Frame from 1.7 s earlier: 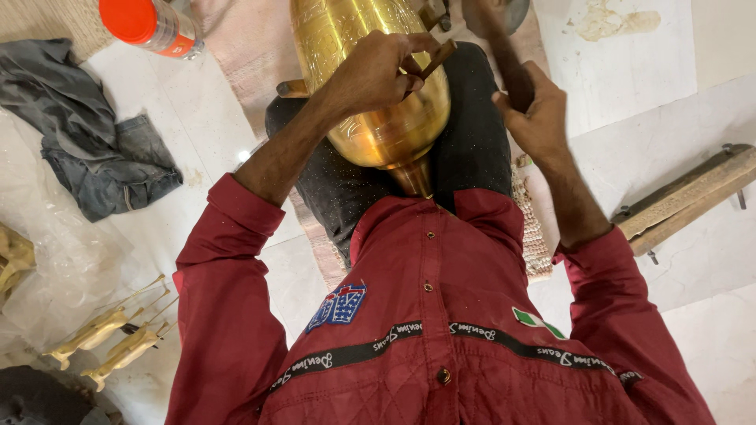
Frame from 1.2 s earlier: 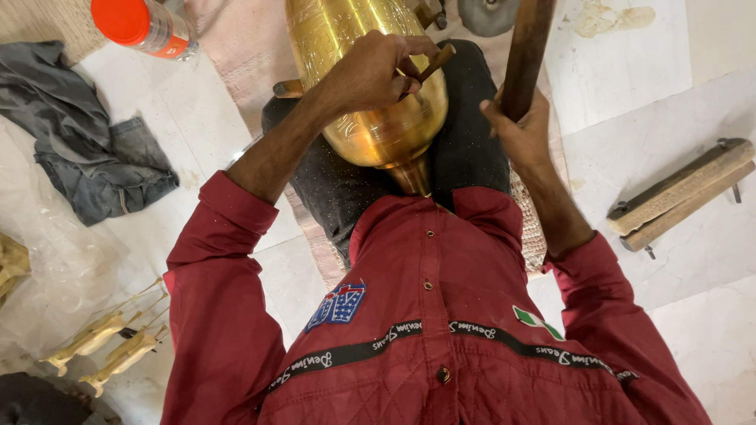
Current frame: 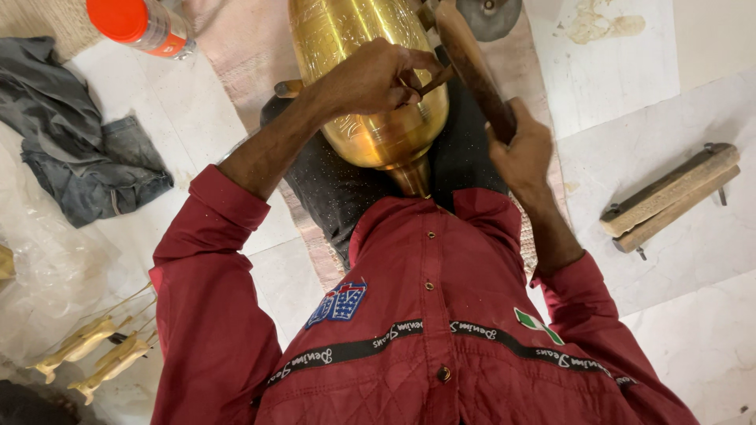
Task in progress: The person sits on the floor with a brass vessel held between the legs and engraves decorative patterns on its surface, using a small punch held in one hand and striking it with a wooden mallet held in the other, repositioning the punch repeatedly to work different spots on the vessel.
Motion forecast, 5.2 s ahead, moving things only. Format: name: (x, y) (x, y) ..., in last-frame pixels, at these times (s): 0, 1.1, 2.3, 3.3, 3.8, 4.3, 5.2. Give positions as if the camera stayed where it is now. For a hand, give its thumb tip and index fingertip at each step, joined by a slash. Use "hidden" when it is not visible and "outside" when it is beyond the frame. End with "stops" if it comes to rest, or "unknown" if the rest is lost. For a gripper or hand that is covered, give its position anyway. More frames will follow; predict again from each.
small metal engraving punch: (432, 84) (434, 88) (431, 103) (431, 111) (429, 115) stops
wooden mallet stick: (476, 73) (513, 95) (473, 91) (480, 102) (496, 120) (516, 130) (505, 145)
left hand: (409, 92)/(440, 67) (409, 96)/(441, 71) (408, 107)/(441, 85) (414, 120)/(443, 97) (411, 121)/(441, 100) (416, 124)/(441, 107) (415, 127)/(443, 113)
right hand: (486, 120)/(499, 116) (485, 125)/(499, 122) (483, 132)/(495, 131) (479, 140)/(489, 138) stops

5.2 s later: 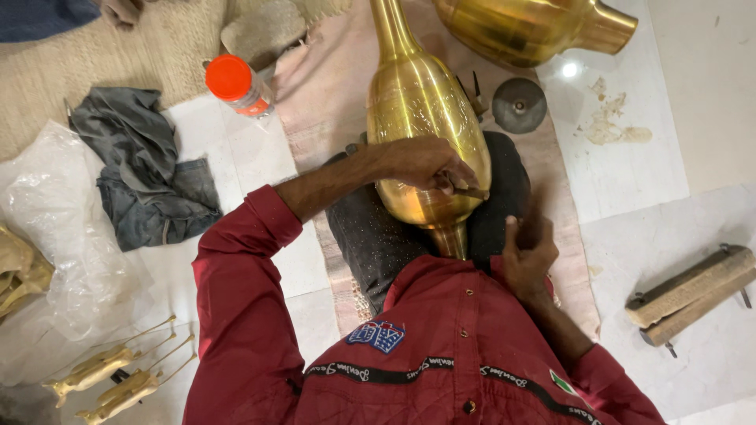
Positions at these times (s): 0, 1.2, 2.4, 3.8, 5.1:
small metal engraving punch: (465, 191) (462, 186) (456, 192) (449, 196) (439, 196)
wooden mallet stick: (533, 222) (505, 199) (535, 216) (511, 190) (475, 188)
left hand: (451, 197)/(478, 186) (445, 189)/(473, 178) (443, 196)/(468, 185) (440, 197)/(460, 191) (427, 192)/(449, 189)
right hand: (508, 219)/(518, 218) (502, 245)/(523, 209) (505, 238)/(553, 213) (497, 230)/(523, 204) (496, 233)/(525, 210)

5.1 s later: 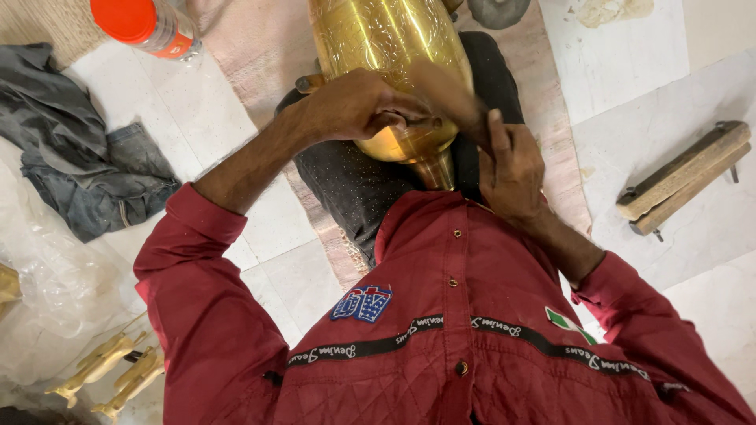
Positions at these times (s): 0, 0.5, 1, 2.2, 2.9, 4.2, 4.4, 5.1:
small metal engraving punch: (417, 122) (411, 121) (391, 122) (396, 125) (382, 126) (449, 73) stops
wooden mallet stick: (456, 105) (494, 118) (444, 124) (482, 118) (477, 143) (472, 110) (474, 113) (528, 75)
left hand: (403, 120)/(427, 112) (408, 121)/(429, 109) (400, 124)/(421, 117) (387, 127)/(410, 118) (370, 127)/(394, 118) (429, 83)/(461, 59) (430, 82)/(462, 62) (430, 77)/(459, 56)
right hand: (483, 153)/(515, 123) (484, 152)/(520, 122) (476, 152)/(497, 125) (478, 153)/(494, 124) (479, 153)/(481, 121) (485, 161)/(496, 111) (490, 160)/(501, 108) (499, 133)/(535, 79)

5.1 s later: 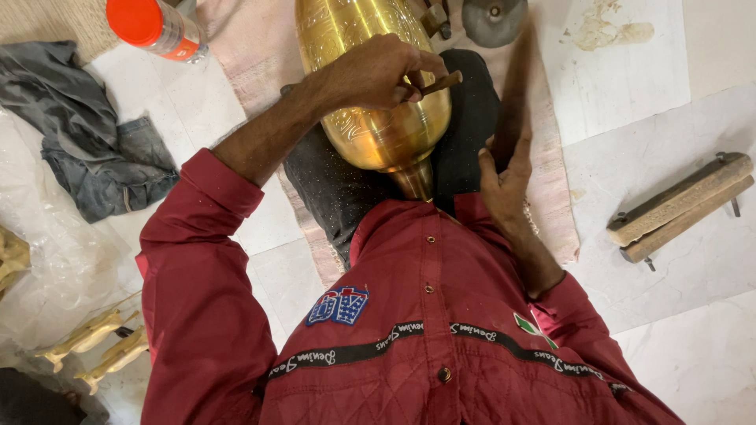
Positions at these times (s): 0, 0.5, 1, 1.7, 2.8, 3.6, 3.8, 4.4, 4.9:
small metal engraving punch: (437, 85) (436, 81) (431, 84) (427, 88) (422, 93) (419, 94) (415, 96) (409, 97) (405, 99)
wooden mallet stick: (514, 94) (522, 80) (474, 79) (472, 75) (464, 85) (525, 82) (504, 83) (445, 79) (450, 80)
left hand: (418, 91)/(447, 73) (419, 90)/(447, 67) (410, 92)/(440, 67) (411, 94)/(438, 68) (401, 96)/(421, 84) (406, 105)/(424, 80) (405, 107)/(422, 83) (389, 103)/(412, 79) (390, 110)/(410, 81)
right hand: (485, 149)/(519, 99) (488, 137)/(524, 85) (488, 137)/(516, 86) (490, 138)/(520, 90) (490, 143)/(509, 96) (491, 139)/(522, 93) (493, 139)/(509, 92) (488, 138)/(503, 91) (484, 139)/(500, 90)

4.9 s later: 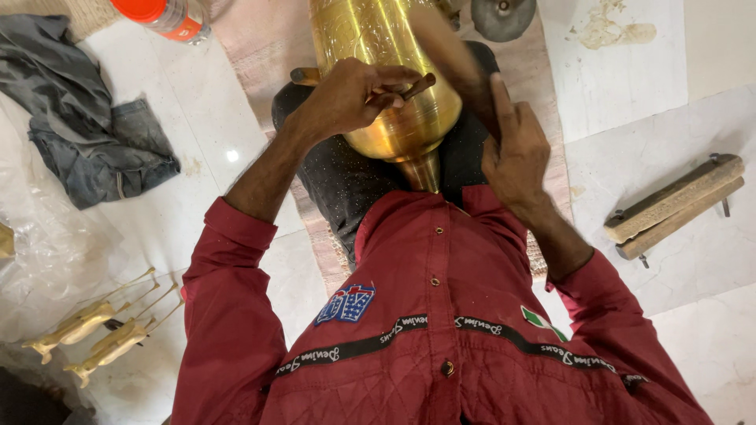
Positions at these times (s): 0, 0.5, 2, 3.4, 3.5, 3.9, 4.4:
small metal engraving punch: (413, 90) (410, 92) (394, 106) (438, 86) (435, 91) (440, 102) (423, 80)
wooden mallet stick: (459, 71) (479, 71) (495, 112) (524, 96) (477, 96) (500, 120) (528, 119)
left hand: (398, 101)/(419, 71) (394, 103)/(415, 77) (385, 110)/(397, 91) (417, 91)/(447, 70) (416, 94)/(447, 75) (418, 100)/(447, 90) (418, 78)/(443, 68)
right hand: (491, 133)/(511, 83) (491, 129)/(509, 87) (484, 142)/(501, 98) (483, 146)/(525, 106) (481, 147)/(520, 107) (480, 147)/(516, 113) (483, 149)/(530, 120)

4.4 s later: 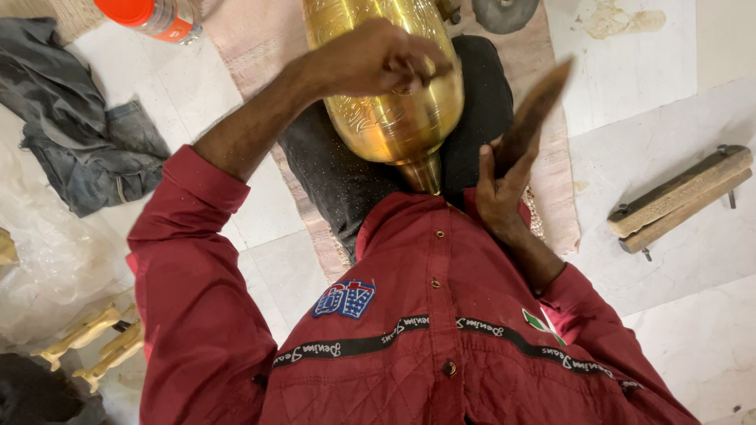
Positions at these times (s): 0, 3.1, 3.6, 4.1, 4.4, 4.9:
small metal engraving punch: (423, 78) (372, 73) (370, 80) (338, 87) (388, 54) (434, 85)
wooden mallet stick: (532, 116) hidden hidden (374, 23) (465, 59) (478, 106)
left hand: (418, 76)/(443, 65) (383, 72)/(353, 45) (382, 78)/(351, 57) (360, 82)/(339, 69) (391, 63)/(392, 31) (419, 86)/(449, 74)

